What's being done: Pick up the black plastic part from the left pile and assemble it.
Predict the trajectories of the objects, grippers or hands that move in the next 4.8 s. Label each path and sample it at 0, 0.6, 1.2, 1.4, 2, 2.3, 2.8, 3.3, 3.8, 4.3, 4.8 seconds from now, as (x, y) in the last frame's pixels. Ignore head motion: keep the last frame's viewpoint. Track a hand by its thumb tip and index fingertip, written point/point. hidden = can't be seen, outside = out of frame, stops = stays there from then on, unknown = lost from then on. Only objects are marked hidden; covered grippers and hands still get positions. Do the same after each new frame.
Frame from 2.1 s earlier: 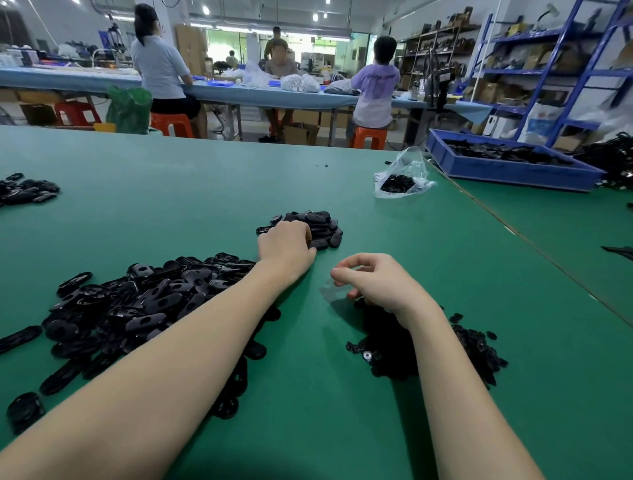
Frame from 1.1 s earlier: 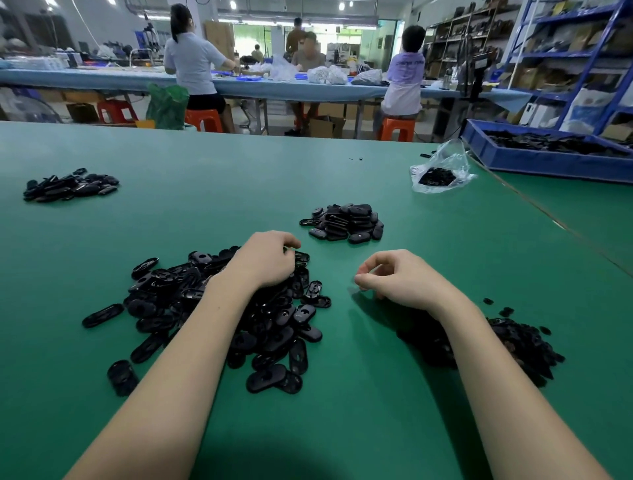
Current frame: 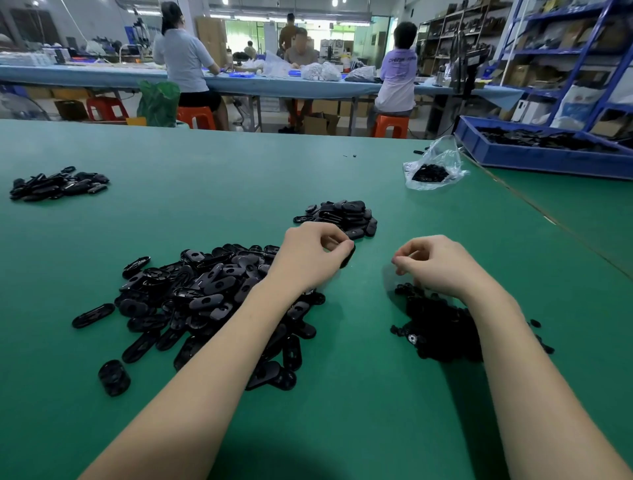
black oval plastic part: (347, 255) (361, 261) (368, 255) (369, 256) (366, 254) (368, 251) (369, 255) (366, 255) (360, 256) stops
left hand: (349, 243)/(350, 248) (354, 252)/(352, 251) (361, 251)/(362, 250) (362, 252)/(364, 252) (362, 254)/(360, 250) (362, 255)/(360, 250) (365, 260)/(363, 250) (363, 257)/(368, 247) (362, 267)/(362, 255) (356, 266)/(355, 254) (355, 262)/(361, 252)
right hand: (397, 259)/(393, 264) (397, 293)/(394, 288) (380, 255)/(381, 253) (378, 255)/(377, 253) (387, 249)/(386, 247) (378, 249)/(379, 249) (369, 251)/(379, 247) (367, 250)/(373, 257) (368, 262)/(374, 263) (361, 258)/(371, 259) (367, 252)/(373, 250)

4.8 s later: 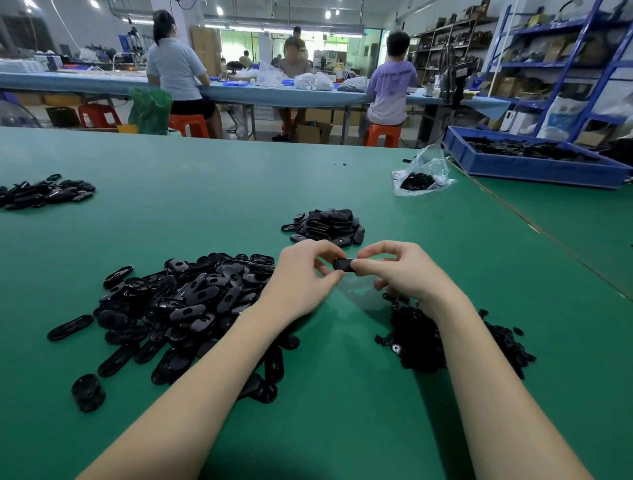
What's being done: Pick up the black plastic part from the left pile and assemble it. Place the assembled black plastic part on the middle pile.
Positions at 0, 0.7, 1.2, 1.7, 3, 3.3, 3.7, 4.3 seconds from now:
left hand: (340, 271)/(346, 261) (317, 239)/(317, 235) (280, 243)/(287, 246) (254, 254)/(266, 253) (333, 273)/(345, 261) (339, 275)/(346, 271) (343, 277)/(341, 266) (347, 276)/(349, 256)
right hand: (351, 261)/(358, 259) (352, 266)/(354, 269) (344, 274)/(346, 279) (324, 288)/(327, 291) (383, 267)/(380, 273) (389, 290)/(389, 291) (388, 282)/(387, 285) (360, 272)/(361, 271)

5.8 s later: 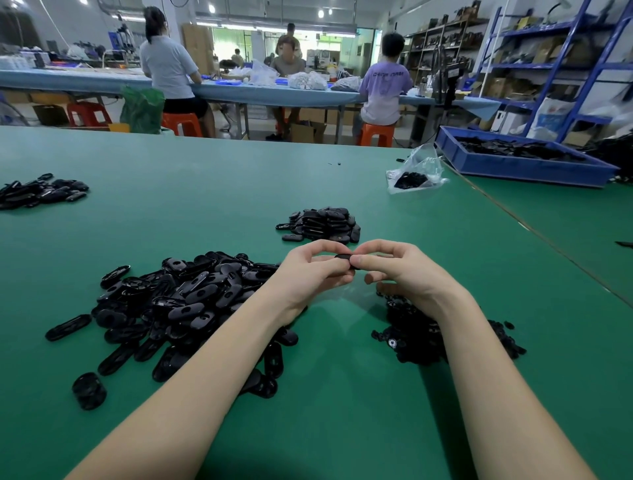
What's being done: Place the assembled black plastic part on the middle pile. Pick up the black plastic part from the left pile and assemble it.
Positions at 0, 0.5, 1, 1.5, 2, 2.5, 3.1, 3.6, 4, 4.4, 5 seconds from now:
black oval plastic part: (346, 259) (345, 262) (342, 267) (340, 266) (339, 245) hidden hidden hidden hidden hidden hidden
black oval plastic part: hidden hidden hidden hidden hidden hidden hidden hidden (317, 254) (339, 266) (340, 263)
left hand: (349, 267)/(350, 256) (343, 274)/(345, 262) (344, 274)/(344, 265) (345, 271)/(342, 263) (341, 248)/(337, 240) (341, 232)/(332, 228) (291, 241)/(298, 247) (296, 266)/(301, 258) (320, 254)/(324, 251) (329, 263)/(344, 253) (336, 265)/(334, 253)
right hand: (349, 261)/(351, 258) (348, 268)/(354, 266) (348, 272)/(356, 272) (345, 270)/(356, 271) (360, 261)/(363, 255) (359, 260)/(360, 259) (335, 272)/(335, 271) (332, 271)/(331, 271) (360, 250)/(355, 257) (378, 287)/(381, 286) (369, 273)/(370, 274)

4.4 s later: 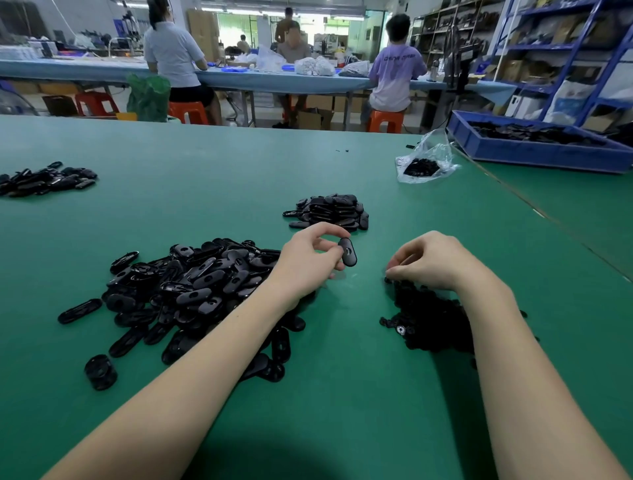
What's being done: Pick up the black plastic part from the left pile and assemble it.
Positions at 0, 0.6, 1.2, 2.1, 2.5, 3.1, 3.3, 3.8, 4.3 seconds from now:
left hand: (336, 249)/(352, 238) (344, 251)/(342, 239) (347, 252)/(342, 237) (355, 255)/(349, 239) (354, 251)/(348, 237) (353, 255)/(348, 245) (353, 258)/(349, 250) (351, 257)/(347, 251) (346, 248)/(347, 239)
right hand: (387, 273)/(389, 273) (377, 259)/(379, 260) (361, 246)/(360, 242) (357, 249)/(365, 247) (358, 235)/(358, 245) (357, 252)/(361, 253) (357, 257)/(364, 258) (354, 257)/(364, 258) (364, 248)/(367, 248)

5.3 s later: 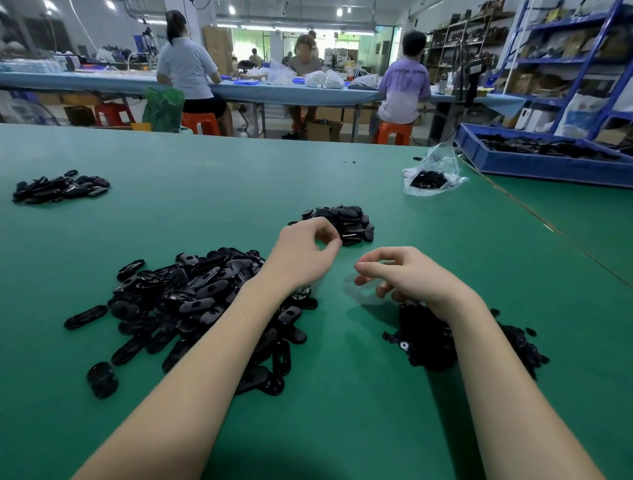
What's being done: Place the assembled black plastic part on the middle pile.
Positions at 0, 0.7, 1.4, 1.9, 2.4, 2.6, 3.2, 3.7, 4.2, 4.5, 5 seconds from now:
black oval plastic part: hidden hidden (323, 259) (354, 267) (346, 272) (349, 270) (359, 261) (359, 262) (358, 263) (360, 263) (354, 262)
small black round button: hidden hidden hidden hidden hidden (381, 269) (372, 256) hidden hidden hidden hidden
left hand: (338, 241)/(340, 243) (276, 259)/(289, 261) (331, 263)/(336, 244) (350, 267)/(356, 255) (346, 274)/(360, 259) (349, 268)/(351, 258) (349, 263)/(349, 256) (353, 272)/(351, 261) stops
right hand: (356, 264)/(358, 269) (330, 278)/(333, 284) (339, 256)/(338, 259) (384, 260)/(383, 267) (399, 284)/(396, 284) (386, 268)/(377, 266) (371, 260)/(372, 257) (369, 264)/(370, 262) (362, 265)/(366, 265) (360, 265)/(370, 264) (360, 268)/(366, 268)

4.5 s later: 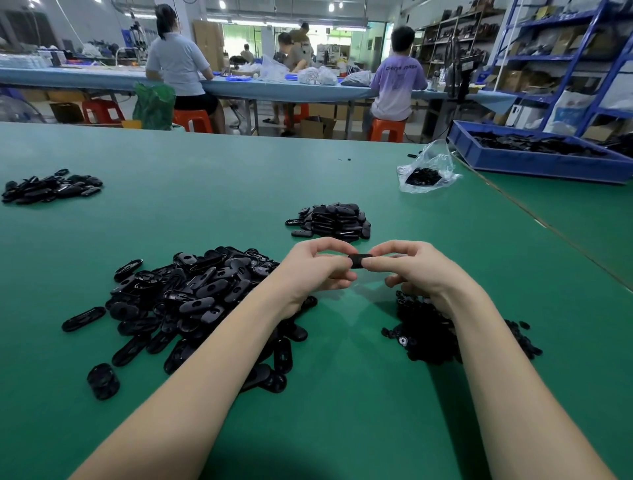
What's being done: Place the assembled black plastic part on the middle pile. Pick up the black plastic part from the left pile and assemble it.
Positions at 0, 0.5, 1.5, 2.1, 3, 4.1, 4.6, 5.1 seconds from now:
left hand: (346, 265)/(355, 258) (350, 265)/(352, 257) (351, 261)/(355, 250) (344, 221)/(340, 214) (290, 262)/(291, 255) (295, 249)/(295, 244) (357, 276)/(358, 268) (348, 279)/(348, 265)
right hand: (359, 262)/(368, 261) (359, 265)/(364, 265) (366, 250)/(370, 248) (371, 259)/(369, 261) (351, 275)/(351, 279) (372, 272)/(372, 275) (400, 291)/(400, 288) (381, 279)/(380, 278)

